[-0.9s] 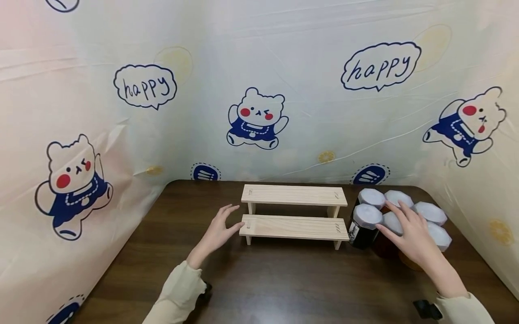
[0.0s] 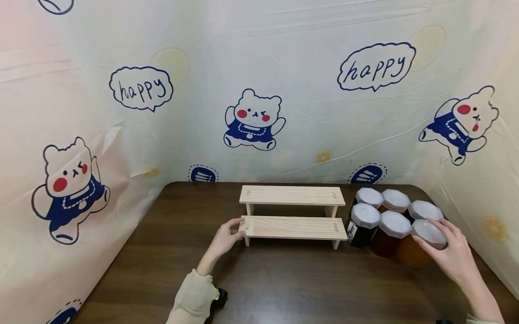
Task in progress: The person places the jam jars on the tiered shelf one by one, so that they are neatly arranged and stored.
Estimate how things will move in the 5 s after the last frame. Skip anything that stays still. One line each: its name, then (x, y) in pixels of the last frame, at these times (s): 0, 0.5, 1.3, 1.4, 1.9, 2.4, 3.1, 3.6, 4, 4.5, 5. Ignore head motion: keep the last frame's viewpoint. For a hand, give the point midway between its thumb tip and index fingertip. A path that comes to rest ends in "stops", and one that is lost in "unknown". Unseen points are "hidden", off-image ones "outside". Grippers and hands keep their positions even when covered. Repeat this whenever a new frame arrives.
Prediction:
orange jam jar with white lid: (421, 244) (421, 244) (420, 245) (420, 244) (424, 247) (423, 246) (401, 241) (373, 233) (355, 225) (336, 213) (322, 200)
right hand: (417, 229) (418, 233) (415, 234) (415, 234) (422, 233) (420, 231) (397, 228) (367, 221) (348, 214) (328, 202) (313, 189)

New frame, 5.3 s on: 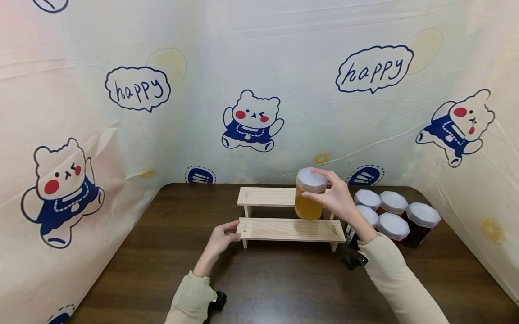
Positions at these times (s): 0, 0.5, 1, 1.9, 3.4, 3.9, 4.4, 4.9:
orange jam jar with white lid: (310, 193) (286, 188) (270, 182) (260, 180) stops
right hand: (299, 183) (275, 176) (257, 170) (246, 168) (282, 181) (304, 191) (338, 200) (364, 208)

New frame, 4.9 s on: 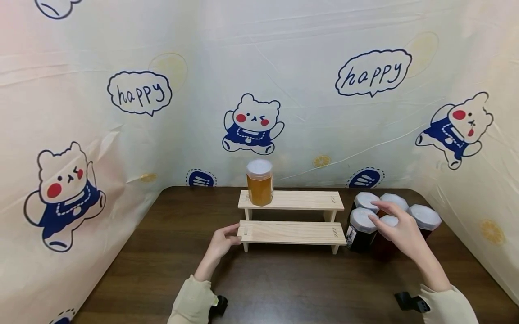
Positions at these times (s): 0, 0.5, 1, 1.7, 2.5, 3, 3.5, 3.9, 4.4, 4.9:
red jam jar with white lid: (389, 238) (389, 238) (389, 238) (389, 239) (388, 239) (388, 239) (388, 240) (394, 242) (393, 245) (377, 240)
right hand: (365, 210) (379, 217) (383, 222) (383, 226) (381, 227) (381, 228) (381, 228) (387, 229) (386, 231) (371, 229)

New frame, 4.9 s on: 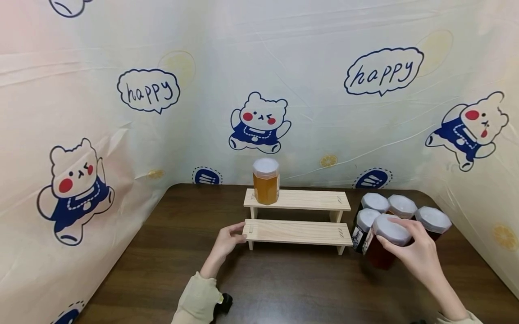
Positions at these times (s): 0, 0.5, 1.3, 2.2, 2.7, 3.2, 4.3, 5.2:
red jam jar with white lid: (385, 242) (368, 232) (342, 207) (315, 188) (302, 184) (298, 183) stops
right hand: (379, 230) (360, 220) (333, 195) (304, 175) (290, 171) (285, 169) (287, 171) (305, 181)

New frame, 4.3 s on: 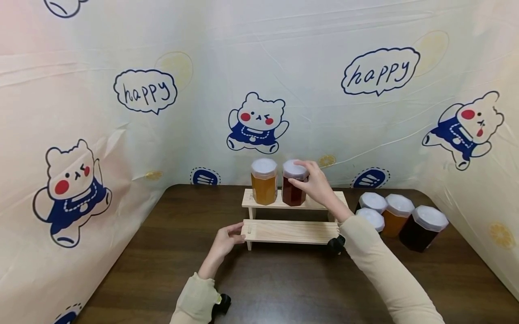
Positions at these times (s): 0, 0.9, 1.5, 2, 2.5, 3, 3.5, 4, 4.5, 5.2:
right hand: (285, 171) (303, 181) (322, 191) (337, 202) (350, 211) (359, 217) (360, 220) stops

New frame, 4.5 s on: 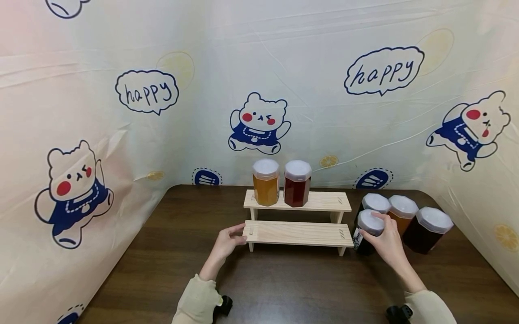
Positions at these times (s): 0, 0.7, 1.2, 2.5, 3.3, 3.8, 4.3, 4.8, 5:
dark jam jar with white lid and label: (367, 232) (367, 232) (369, 232) (364, 215) (352, 204) (342, 195) (334, 189) (328, 184) (326, 183)
right hand: (361, 224) (360, 223) (362, 220) (359, 204) (345, 192) (335, 183) (326, 177) (319, 172) (318, 171)

